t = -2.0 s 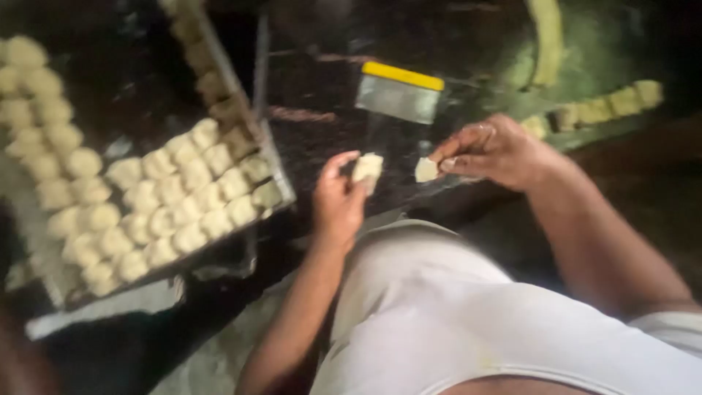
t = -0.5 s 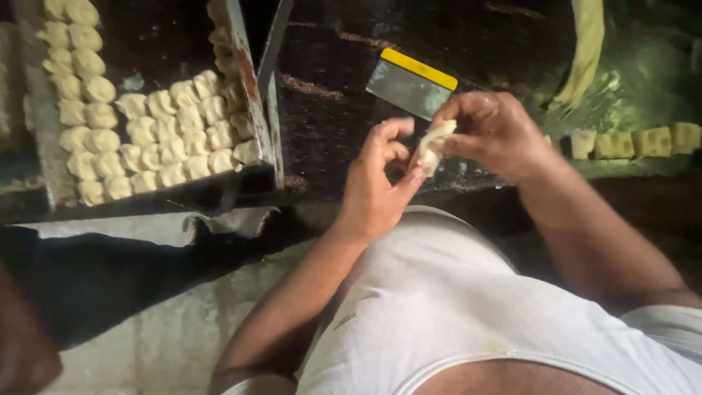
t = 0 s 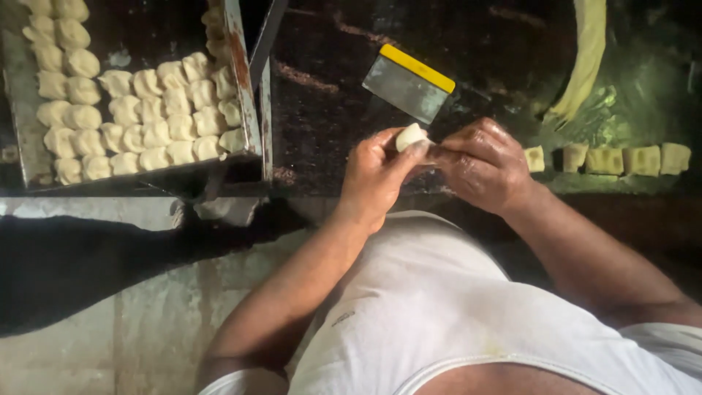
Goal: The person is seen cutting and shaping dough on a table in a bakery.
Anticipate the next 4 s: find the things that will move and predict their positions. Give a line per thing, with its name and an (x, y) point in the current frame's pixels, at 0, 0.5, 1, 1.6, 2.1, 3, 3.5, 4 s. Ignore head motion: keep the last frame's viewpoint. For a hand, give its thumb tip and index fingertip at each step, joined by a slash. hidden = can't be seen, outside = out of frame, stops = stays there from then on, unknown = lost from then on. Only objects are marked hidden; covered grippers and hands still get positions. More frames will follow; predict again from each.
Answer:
small dough piece: (411, 138) (416, 156) (381, 153) (43, 56) hidden hidden (116, 37) (116, 37)
small dough piece: (534, 159) (534, 159) (534, 159) (534, 159) (534, 159) (534, 159) (534, 159) (417, 177)
left hand: (424, 147)/(427, 135) (407, 162)/(362, 104) (284, 209)/(275, 176) (212, 241)/(203, 218) (205, 243)/(201, 223) (238, 223)/(236, 209) (294, 195)/(298, 180) (411, 183)/(417, 160)
right hand: (442, 157)/(444, 156) (433, 156)/(425, 143) (426, 124)/(410, 127) (192, 34)/(189, 26) (244, 60)/(238, 39) (208, 47)/(201, 37) (572, 74)/(575, 59) (454, 176)/(451, 160)

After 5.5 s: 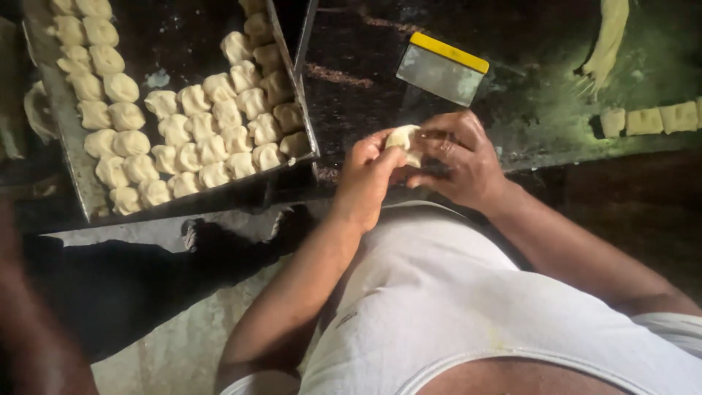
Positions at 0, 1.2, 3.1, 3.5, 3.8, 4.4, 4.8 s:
small dough piece: (404, 144) (424, 136) (220, 87) (199, 73) stops
left hand: (404, 148)/(418, 137) (427, 146)/(430, 131) (253, 265)/(244, 247) (260, 268)/(252, 248) (259, 265)/(252, 249) (270, 241)/(266, 223) (357, 201)/(363, 179)
right hand: (415, 172)/(416, 142) (443, 165)/(449, 160) (242, 85)/(236, 66) (262, 77)/(242, 47) (267, 69)/(260, 53) (246, 84)/(222, 63) (537, 111)/(527, 85)

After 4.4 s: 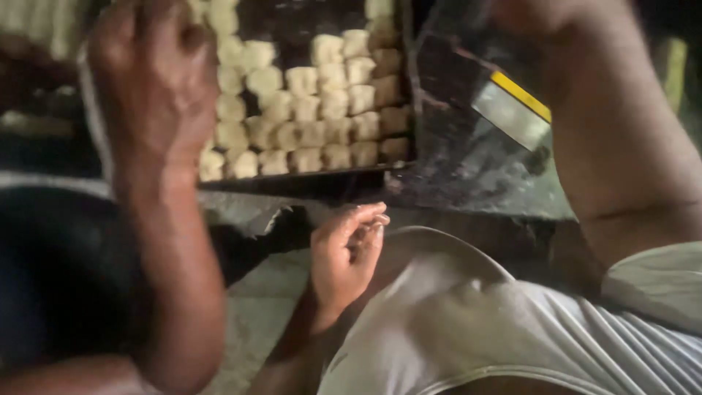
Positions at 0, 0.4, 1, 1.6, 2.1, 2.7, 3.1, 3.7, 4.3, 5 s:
small dough piece: outside outside (620, 178) (536, 190) (523, 179) (561, 190) (553, 176) (609, 181) (598, 167) (556, 160)
left hand: (380, 225)/(381, 206) (473, 203)/(484, 182) (573, 190)/(571, 182) (514, 193)/(510, 184) (502, 183)/(497, 169) (555, 206)/(529, 129) (531, 174)/(539, 163) (585, 198)/(573, 192) (575, 180)/(572, 161) (543, 163)/(540, 149)
right hand: (394, 65)/(378, 39) (646, 155)/(642, 130) (617, 196)/(631, 189) (650, 150)/(664, 151) (623, 199)/(612, 196) (549, 183)/(537, 170) (540, 202)/(560, 180) (591, 186)/(579, 172) (591, 192)/(604, 188) (556, 197)/(569, 161)

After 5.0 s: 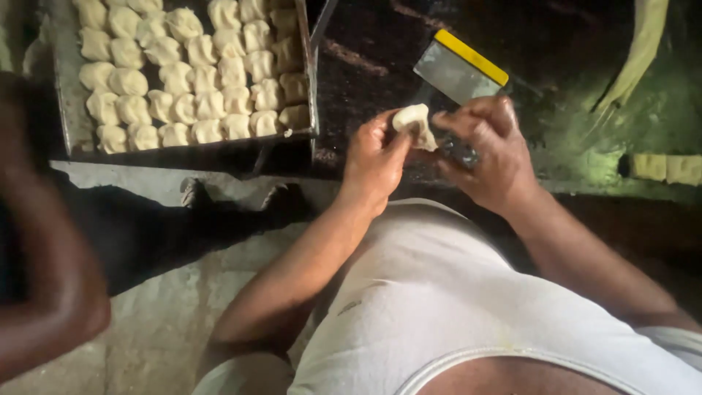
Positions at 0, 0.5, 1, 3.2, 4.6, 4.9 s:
small dough piece: (414, 124) (406, 143) (371, 142) hidden outside outside
small dough piece: (649, 167) (649, 167) (649, 167) hidden hidden (575, 162)
left hand: (416, 128)/(419, 114) (411, 152)/(403, 131) (308, 217)/(309, 187) (408, 263)/(408, 206) (659, 320)/(678, 226) (505, 191)/(503, 156)
right hand: (439, 162)/(439, 124) (421, 147)/(412, 127) (401, 142)/(407, 127) (396, 58)/(405, 38) (647, 179)/(652, 175) (597, 170)/(601, 157)

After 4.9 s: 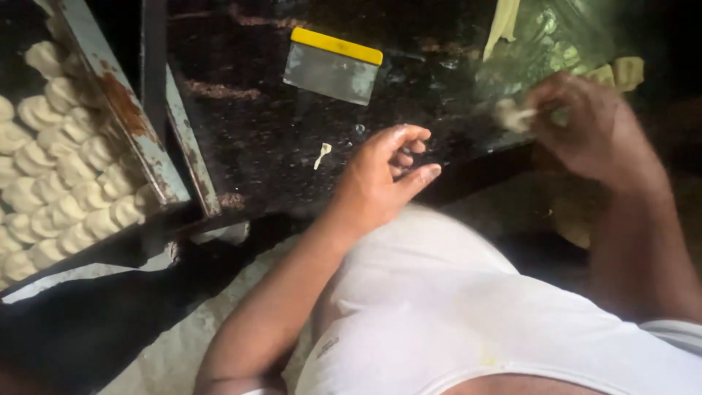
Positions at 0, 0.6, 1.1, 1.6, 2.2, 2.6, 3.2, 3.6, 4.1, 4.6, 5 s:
small dough piece: (512, 115) (304, 163) (305, 157) (283, 157) (335, 149) (320, 153) (323, 144) (315, 143) (286, 144) (265, 145) outside
long dough strip: (503, 22) outside outside stops
left hand: (441, 172)/(430, 136) (320, 170)/(317, 154) (334, 164)/(339, 146) (303, 150)/(321, 144) (355, 153)/(347, 155) (328, 155)/(323, 162) (344, 149)/(351, 137) (335, 136)/(340, 126) (300, 163)/(266, 110) (153, 251)/(147, 227) (149, 279)/(145, 262)
right hand: (535, 119)/(534, 105) (522, 36)/(516, 25) (347, 149)/(340, 134) (329, 176)/(318, 147) (366, 128)/(358, 113) (411, 129)/(397, 119) (355, 158)/(345, 134) (366, 148)/(359, 142) (339, 105)/(329, 84) (312, 112)/(299, 104) (64, 62)/(65, 30)

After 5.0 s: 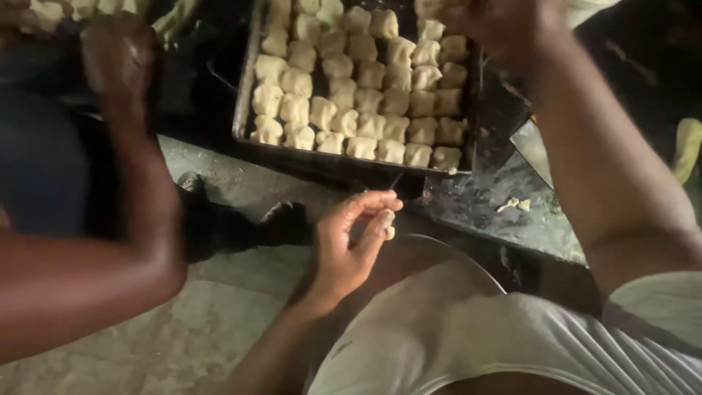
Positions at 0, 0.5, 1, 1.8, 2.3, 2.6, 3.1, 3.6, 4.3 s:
small dough piece: (430, 7) (424, 38) (405, 14) hidden hidden hidden hidden hidden hidden
small dough piece: outside outside outside outside (642, 243) (538, 198) (538, 174) (526, 181) (588, 184)
left hand: (389, 215)/(391, 200) (379, 231)/(380, 215) (434, 207)/(436, 192) (483, 161)/(484, 127) (606, 245)/(614, 205) (529, 211)/(521, 204) (525, 183)/(526, 177) (506, 178)/(521, 176) (579, 203)/(574, 169)
right hand: (438, 19)/outside (413, 49)/(418, 10) (549, 102)/(546, 84) outside (635, 253)/(639, 237) (661, 165)/(665, 157) (561, 197)/(556, 187) (514, 207)/(537, 178) (569, 177)/(571, 167)

